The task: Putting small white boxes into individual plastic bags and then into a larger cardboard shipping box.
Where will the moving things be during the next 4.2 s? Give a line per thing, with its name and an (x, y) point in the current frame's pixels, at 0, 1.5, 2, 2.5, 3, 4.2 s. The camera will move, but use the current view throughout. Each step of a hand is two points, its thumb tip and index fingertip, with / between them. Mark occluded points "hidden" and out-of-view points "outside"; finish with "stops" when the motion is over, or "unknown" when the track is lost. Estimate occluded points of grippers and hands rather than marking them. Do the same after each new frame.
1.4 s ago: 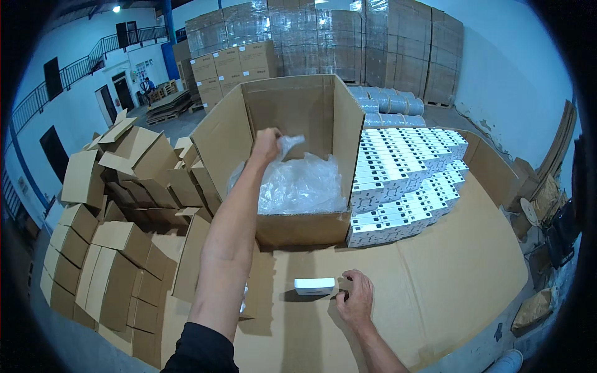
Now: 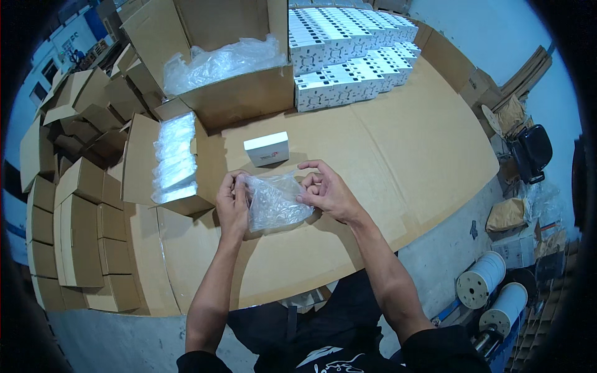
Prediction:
clear plastic bag: (276, 201) (281, 189) (289, 197) (279, 205) (281, 203) (276, 194)
left hand: (242, 178)/(248, 177) (269, 188)/(272, 187) (259, 189)/(269, 203) (246, 183)/(258, 192) (241, 180)/(258, 192) (286, 203)/(272, 182)
right hand: (297, 199)/(300, 170) (307, 198)/(307, 185) (321, 164)/(315, 177) (290, 190)/(288, 190) (323, 159)/(311, 163) (284, 179)/(285, 169)

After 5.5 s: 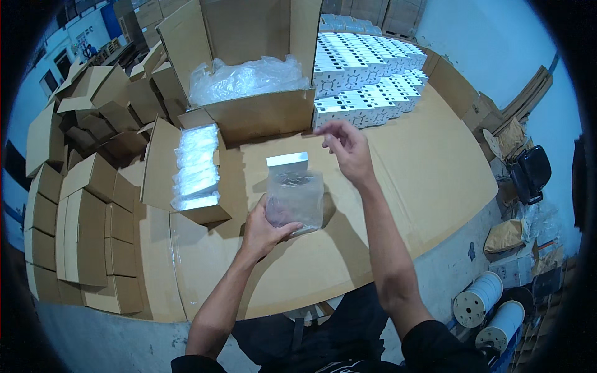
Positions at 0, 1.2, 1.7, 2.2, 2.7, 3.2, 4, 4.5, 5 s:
clear plastic bag: (296, 201) (288, 199) (283, 199) (286, 203) (280, 197) (278, 190) (276, 181) (278, 184) (280, 189)
small white box with red logo: (288, 168) (307, 141) (296, 162) (291, 175) (281, 173) (281, 186) (281, 187) (287, 187) (288, 189)
left hand: (300, 226)/(284, 198) (289, 221)/(275, 194) (288, 218)/(273, 196) (275, 196)/(267, 186) (264, 179)/(264, 177) (263, 178)/(264, 175) (248, 177)/(258, 177) (278, 186)/(274, 174) (274, 184)/(273, 183)
right hand: (322, 141)/(316, 131) (329, 152)/(334, 146) (319, 158)/(323, 153) (310, 164)/(313, 159) (297, 174)/(294, 169) (296, 173)/(290, 169) (291, 176)/(288, 159) (297, 185)/(291, 172) (299, 182)/(301, 182)

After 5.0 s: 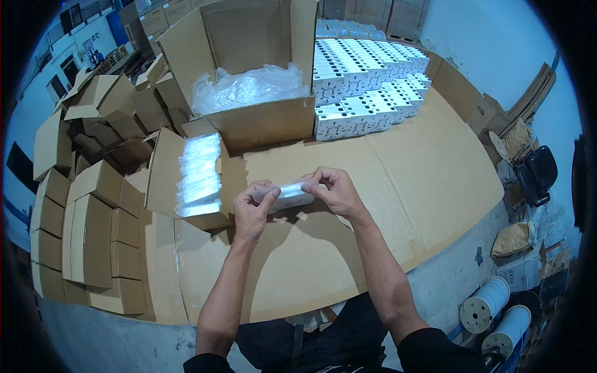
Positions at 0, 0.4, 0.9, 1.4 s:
clear plastic bag: (284, 196) (286, 191) (285, 192) (286, 184)
left hand: (277, 191)/(277, 190) (273, 183)/(268, 188) (273, 182)/(268, 188) (300, 204)/(300, 195)
right hand: (303, 189)/(304, 188) (304, 179)/(307, 171) (308, 187)/(300, 182) (308, 186)/(301, 179)

